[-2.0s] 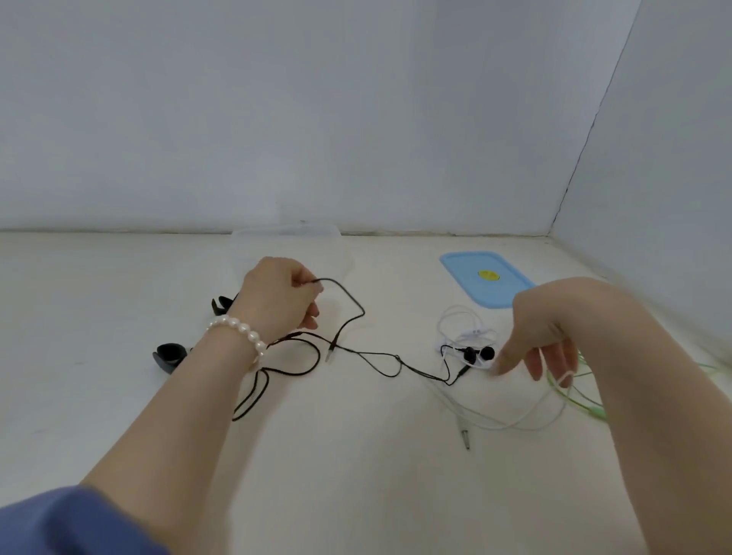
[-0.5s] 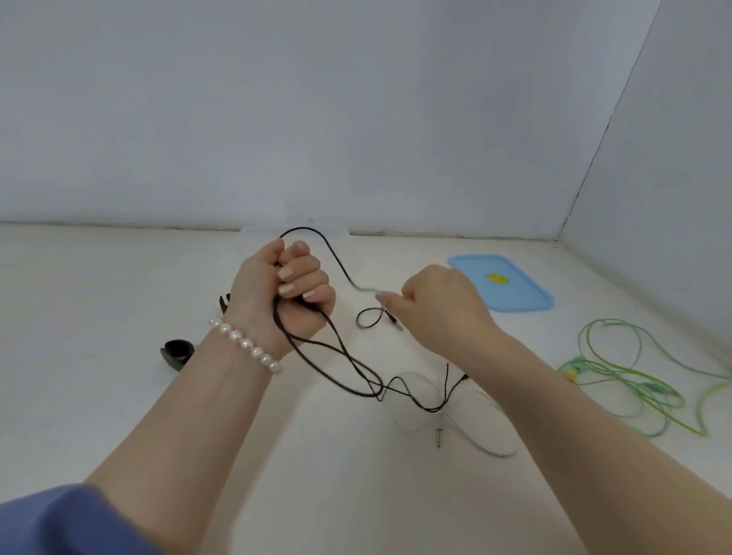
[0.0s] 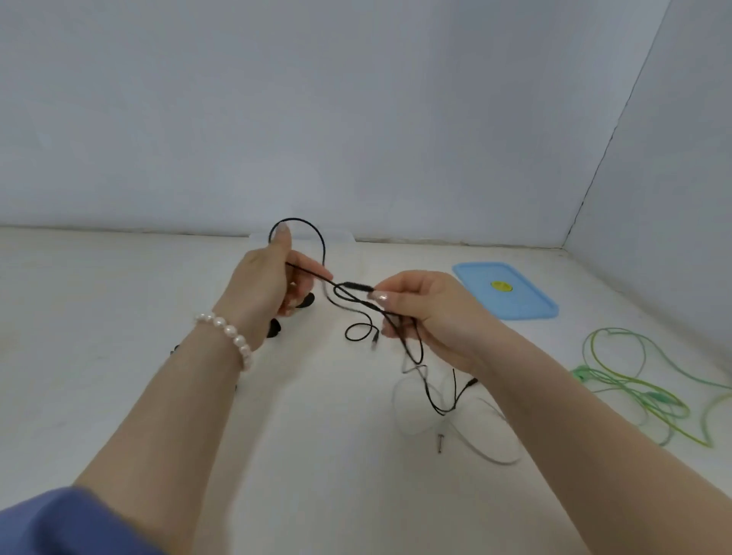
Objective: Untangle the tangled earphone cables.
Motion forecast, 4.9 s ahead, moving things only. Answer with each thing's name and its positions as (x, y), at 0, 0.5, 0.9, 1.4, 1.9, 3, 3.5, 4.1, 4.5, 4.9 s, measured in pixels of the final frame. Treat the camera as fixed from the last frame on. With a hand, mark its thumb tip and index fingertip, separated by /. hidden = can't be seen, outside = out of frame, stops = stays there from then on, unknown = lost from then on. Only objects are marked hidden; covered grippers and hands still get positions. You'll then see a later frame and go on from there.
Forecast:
black earphones: (366, 304) (368, 302) (360, 350) (376, 303) (391, 322) (347, 333) (345, 300) (274, 341) stops
white earphones: (446, 417) (453, 413) (453, 412) (427, 397) (427, 396) (463, 364) (495, 324) (477, 317) (448, 381) (442, 325)
left hand: (284, 221)/(327, 274) (286, 259)/(319, 188) (428, 284)/(401, 301) (277, 246)/(256, 234) (391, 305)/(375, 324) (363, 264)/(352, 301) (345, 292)/(321, 272) (476, 335)/(478, 384) (412, 285)/(414, 332) (342, 225)/(362, 250)
right hand: (373, 299)/(373, 298) (370, 294)/(380, 306) (376, 294)/(377, 303) (395, 304)/(386, 311) (411, 346)/(415, 337) (464, 288)/(478, 313) (504, 232)/(474, 237) (469, 257)/(483, 255) (468, 327)/(514, 346) (449, 308)/(442, 324)

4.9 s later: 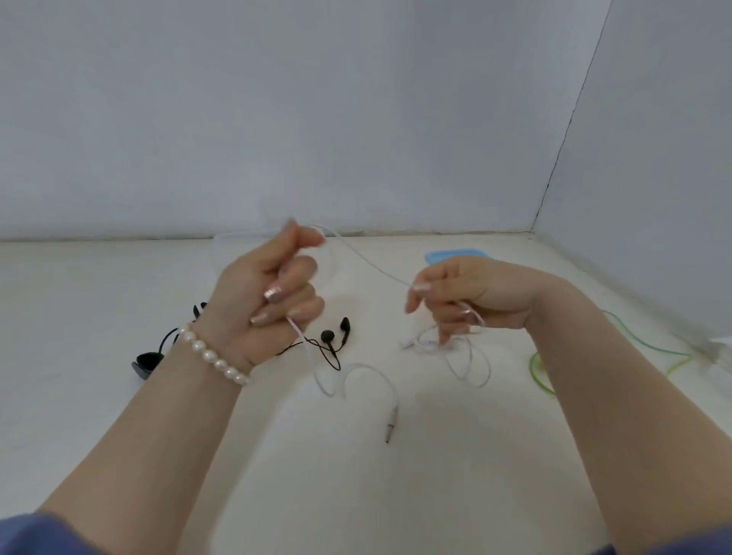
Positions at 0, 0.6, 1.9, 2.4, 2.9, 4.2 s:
white earphones: (406, 315) (417, 357) (473, 332) (396, 353) (419, 318) (432, 326)
left hand: (298, 219)/(318, 243) (447, 286)/(403, 348) (280, 225)/(329, 241) (358, 285)/(363, 323) (316, 264)/(333, 282) (336, 300)/(341, 320)
right hand: (413, 297)/(408, 313) (376, 308)/(397, 320) (498, 229)/(493, 235) (350, 300)/(340, 256) (460, 270)/(459, 281) (393, 266)/(399, 285)

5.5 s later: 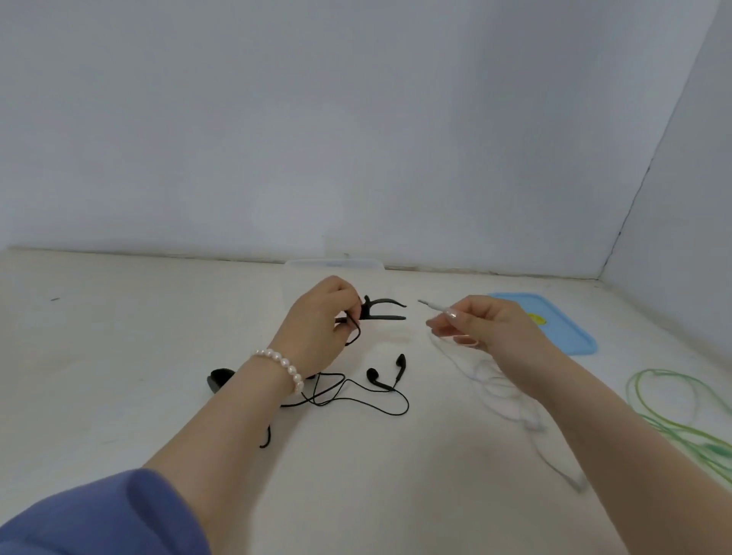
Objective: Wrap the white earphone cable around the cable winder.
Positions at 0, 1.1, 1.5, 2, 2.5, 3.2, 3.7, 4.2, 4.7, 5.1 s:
white earphones: (498, 383) (503, 404) (498, 376) (509, 403) (511, 407) (502, 408) (503, 407) (505, 404) (502, 390) (452, 383)
black cable winder: (368, 311) (403, 387) (409, 344) (425, 368) (434, 376) (429, 378) (429, 379) (421, 377) (415, 365) (388, 322)
left hand: (347, 321)/(358, 326) (420, 390)/(417, 359) (409, 349)/(415, 343) (431, 365)/(429, 369) (438, 369)/(426, 371) (441, 377)/(437, 381) (436, 373)/(439, 381) (423, 375)/(431, 376) (415, 365)/(425, 363) (390, 311)/(398, 316)
right hand: (444, 311)/(440, 324) (416, 374)/(423, 381) (489, 284)/(483, 292) (433, 360)/(426, 371) (432, 362)/(454, 383) (436, 366)/(435, 377) (444, 310)/(458, 374) (435, 353)/(450, 376) (441, 328)/(456, 341) (401, 342)/(395, 344)

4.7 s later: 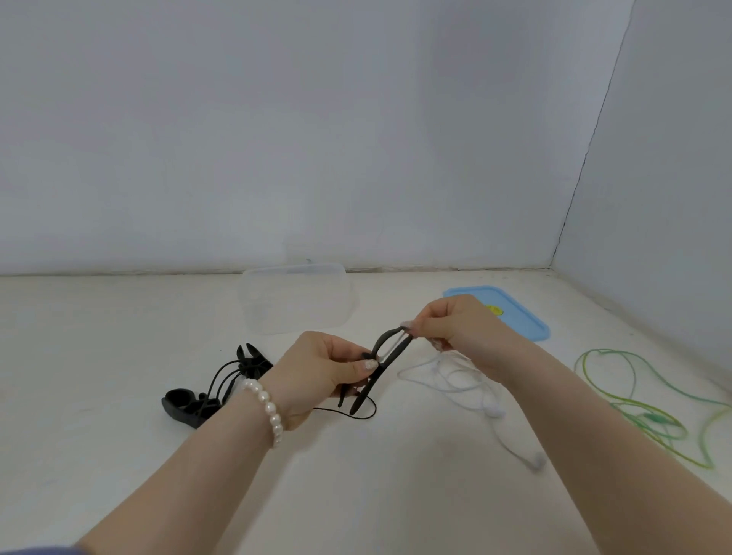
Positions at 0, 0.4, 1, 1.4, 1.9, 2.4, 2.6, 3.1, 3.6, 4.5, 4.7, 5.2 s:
white earphones: (460, 383) (412, 381) (458, 387) (468, 384) (441, 396) (449, 390) (470, 386) (475, 379) (458, 378) (466, 392) (467, 390) (411, 396)
black cable winder: (375, 367) (347, 326) (378, 335) (394, 366) (353, 330) (380, 337) (396, 367) (392, 384) (373, 346) (399, 369) (394, 375) (345, 323)
left hand: (376, 367)/(386, 364) (348, 315)/(357, 319) (373, 328)/(386, 329) (395, 361)/(397, 359) (352, 319)/(358, 328) (375, 329)/(385, 338) (397, 361)/(401, 364) (397, 378)/(397, 381) (373, 337)/(379, 342) (400, 364)/(398, 367) (399, 369)/(394, 375) (343, 314)/(347, 319)
right hand: (400, 327)/(415, 340) (360, 346)/(353, 348) (384, 353)/(401, 370) (413, 330)/(420, 333) (362, 350)/(359, 369) (375, 365)/(396, 392) (400, 360)/(411, 371) (421, 344)/(418, 351) (393, 321)/(395, 326) (399, 340)/(414, 343) (420, 341)/(422, 338) (366, 357)/(348, 351)

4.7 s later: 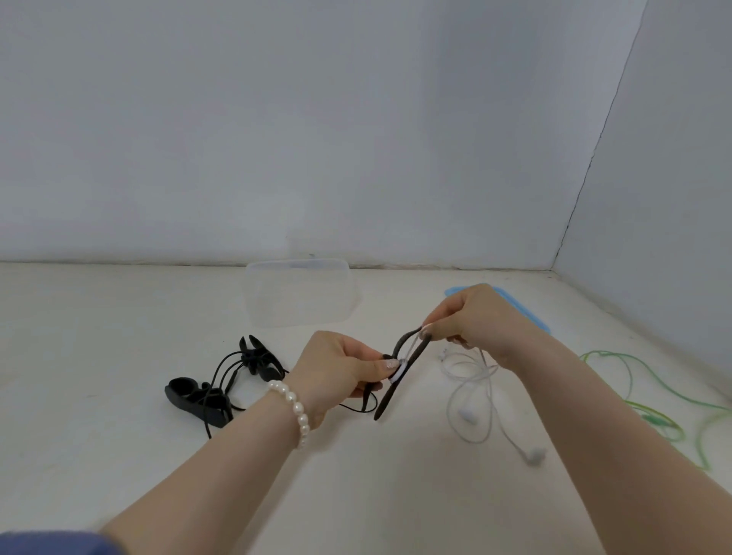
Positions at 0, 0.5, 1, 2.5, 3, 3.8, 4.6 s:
white earphones: (469, 387) (413, 391) (422, 400) (404, 393) (465, 372) (381, 411) (447, 384)
black cable winder: (397, 370) (349, 317) (371, 321) (355, 304) (389, 365) (344, 301) (365, 363)
left hand: (402, 364)/(396, 369) (347, 308)/(351, 313) (367, 316)/(375, 322) (352, 299)/(356, 312) (387, 357)/(381, 361) (339, 294)/(348, 307) (370, 353)/(352, 363)
right hand: (423, 337)/(426, 334) (369, 350)/(352, 344) (364, 388)/(387, 398) (359, 381)/(370, 397) (415, 343)/(417, 347) (358, 402)/(360, 426) (420, 311)/(423, 324)

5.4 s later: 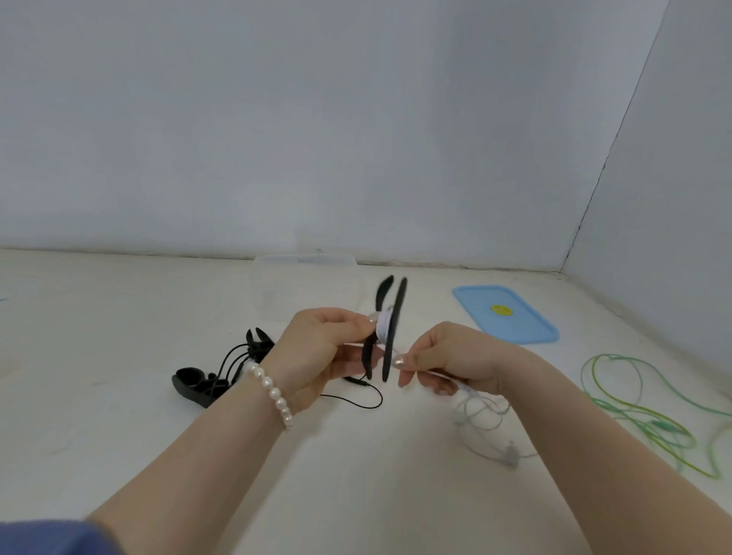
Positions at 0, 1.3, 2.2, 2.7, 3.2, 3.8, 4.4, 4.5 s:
white earphones: (457, 389) (394, 385) (417, 378) (400, 345) (376, 349) (406, 368) (380, 348) (375, 335)
black cable winder: (385, 327) (365, 318) (407, 380) (381, 354) (347, 298) (400, 371) (373, 352) (370, 331)
left hand: (378, 325)/(381, 334) (361, 318)/(367, 317) (394, 380)/(407, 373) (372, 349)/(378, 344) (341, 300)/(349, 301) (389, 370)/(393, 367) (364, 346)/(362, 347) (361, 330)/(364, 334)
right hand: (389, 367)/(402, 388) (370, 372)/(360, 385) (420, 362)/(423, 362) (412, 319)/(420, 327) (374, 364)/(378, 360) (423, 361)/(424, 357) (400, 331)/(405, 345) (383, 350)/(382, 361)

